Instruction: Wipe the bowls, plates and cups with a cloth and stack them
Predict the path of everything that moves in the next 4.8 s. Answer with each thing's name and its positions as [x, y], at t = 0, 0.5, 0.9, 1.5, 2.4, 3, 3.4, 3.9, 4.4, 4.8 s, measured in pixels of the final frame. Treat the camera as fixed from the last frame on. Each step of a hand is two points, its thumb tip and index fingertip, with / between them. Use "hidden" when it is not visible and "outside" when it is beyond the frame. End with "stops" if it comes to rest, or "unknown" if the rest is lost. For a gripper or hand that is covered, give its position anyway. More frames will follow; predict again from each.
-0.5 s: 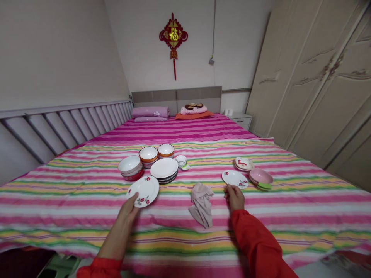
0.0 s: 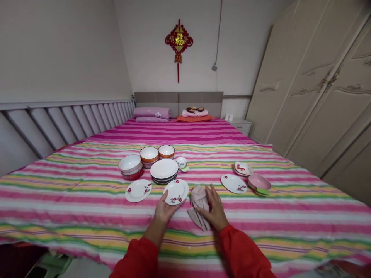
white plate with red flowers: [176, 192] [179, 197] [181, 196] [180, 197] [181, 198] [181, 196] [182, 200] [183, 189] [184, 194] [182, 197]
pale pinkish-grey cloth: [199, 205] [199, 198] [175, 192] [172, 199] [176, 192] [174, 195] [182, 199] [188, 197] [195, 202] [184, 185]
left hand: [168, 190]/[172, 187] [164, 191]/[177, 187] [168, 191]/[179, 187] [166, 192]/[180, 190] [169, 191]/[180, 187] [168, 192]/[179, 189] [170, 192]/[181, 190] [166, 191]/[176, 188] [172, 193]/[176, 189] [175, 194]/[178, 188]
right hand: [198, 206]/[206, 186] [201, 192]/[199, 182] [177, 204]/[168, 190] [173, 212]/[166, 199] [178, 198]/[171, 186] [174, 206]/[167, 193] [178, 212]/[176, 196] [187, 190]/[182, 185] [194, 185]/[192, 186] [182, 185]/[179, 182]

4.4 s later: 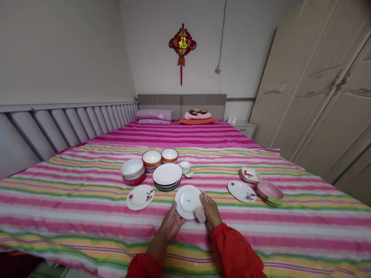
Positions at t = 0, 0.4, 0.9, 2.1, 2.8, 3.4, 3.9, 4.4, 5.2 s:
white plate with red flowers: [189, 202] [186, 205] [191, 206] [190, 206] [191, 205] [193, 205] [190, 204] [180, 209] [178, 212]
pale pinkish-grey cloth: [201, 212] [188, 191] [190, 207] [196, 202] [195, 208] [180, 202] [201, 205] [176, 211] [183, 221]
left hand: [176, 200]/[180, 195] [179, 201]/[182, 195] [180, 204]/[184, 197] [181, 203]/[183, 196] [181, 203]/[184, 198] [181, 206]/[182, 196] [179, 201]/[179, 196] [169, 198]/[182, 197] [169, 199]/[182, 197]
right hand: [200, 193]/[197, 193] [186, 192]/[184, 188] [193, 223]/[185, 209] [197, 198]/[193, 191] [199, 219]/[193, 205] [181, 214]/[174, 201] [200, 193]/[195, 199] [178, 221]/[171, 210] [192, 215]/[184, 202]

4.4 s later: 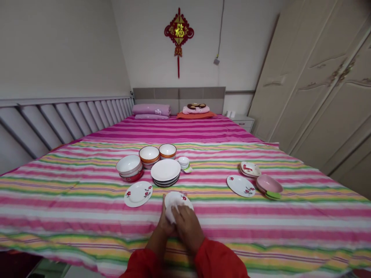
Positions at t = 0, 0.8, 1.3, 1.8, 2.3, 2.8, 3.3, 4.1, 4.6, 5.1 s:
white plate with red flowers: [179, 205] [177, 208] [172, 203] [177, 207] [240, 186] stops
white plate with red flowers: [138, 194] [138, 194] [138, 194] [138, 194] [138, 194] [138, 194] [138, 194] [161, 197] [175, 199] [186, 200]
pale pinkish-grey cloth: [174, 211] [182, 220] [192, 209] [204, 207] [204, 207] [204, 207] [204, 207] [197, 207] [214, 211] [181, 206]
left hand: [167, 195]/[181, 193] [167, 196]/[181, 193] [163, 199]/[171, 190] [165, 198]/[176, 193] [163, 195]/[179, 191] [165, 195]/[178, 190] [169, 204]/[176, 205] unknown
right hand: [177, 218]/[170, 207] [191, 211]/[183, 198] [197, 201]/[194, 194] [188, 204]/[188, 217] [244, 187]/[244, 198] [240, 190]/[238, 195] [239, 191]/[236, 199] [192, 205]/[189, 195] [207, 194]/[208, 187] [181, 211]/[172, 201]

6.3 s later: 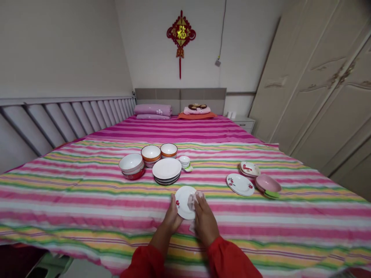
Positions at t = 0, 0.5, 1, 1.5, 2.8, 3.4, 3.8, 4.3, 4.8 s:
white plate with red flowers: [187, 202] [185, 201] [187, 201] [195, 186] [190, 199] stops
pale pinkish-grey cloth: [194, 204] [184, 192] [186, 207] [204, 196] [179, 201] [186, 191] [189, 203] [176, 195] [195, 193]
left hand: [175, 193]/[189, 189] [176, 193]/[186, 188] [175, 193]/[188, 191] [170, 192]/[180, 188] [176, 196]/[185, 192] [180, 195]/[185, 190] [179, 195]/[188, 192] [178, 197]/[183, 191] [178, 195]/[185, 190]
right hand: [196, 211]/[190, 195] [186, 196]/[181, 186] [190, 218]/[182, 205] [202, 185]/[200, 183] [181, 210]/[174, 202] [188, 188]/[183, 186] [191, 211]/[185, 199] [177, 198]/[172, 191] [196, 197]/[191, 188]

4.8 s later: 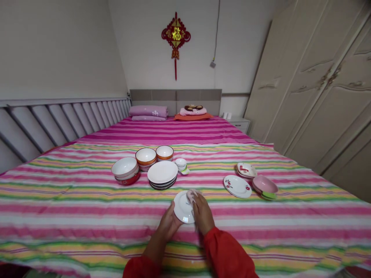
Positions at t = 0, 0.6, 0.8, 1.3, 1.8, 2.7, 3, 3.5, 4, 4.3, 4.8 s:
white plate with red flowers: [187, 206] [186, 202] [185, 205] [182, 204] [198, 191] [237, 185] [237, 185] [237, 183] [239, 185] stops
pale pinkish-grey cloth: [192, 198] [174, 196] [187, 201] [196, 219] [201, 210] [201, 210] [201, 210] [201, 210] [201, 210] [201, 210] [199, 206]
right hand: [193, 202]/[188, 192] [176, 200]/[171, 192] [190, 193]/[184, 186] [196, 202]/[191, 190] [211, 193]/[206, 186] [236, 188]/[233, 194] [236, 188]/[231, 193] [239, 183]/[235, 187] unknown

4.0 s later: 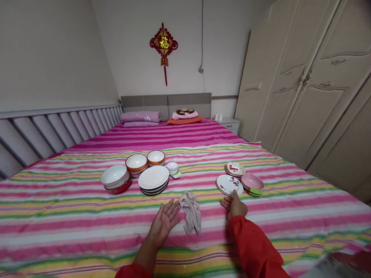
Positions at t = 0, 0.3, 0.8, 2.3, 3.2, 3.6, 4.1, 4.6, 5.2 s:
pale pinkish-grey cloth: [191, 212] [191, 212] [189, 209] [190, 207] [188, 209] [189, 210] [192, 212] [211, 207] [189, 202]
small white saucer: [172, 166] [172, 166] [172, 166] [175, 175] [174, 185] [171, 183] [180, 200] [190, 201] [189, 204]
stack of small white saucers on a green dish: [174, 171] [174, 171] [174, 171] [177, 180] [173, 190] stops
left hand: [165, 204]/[172, 199] [165, 203]/[172, 198] [169, 205]/[174, 201] [176, 190]/[177, 192] [171, 182]/[170, 195] [166, 183]/[168, 189] [176, 199]/[179, 194] [181, 196]/[186, 194] [183, 196]/[189, 194]

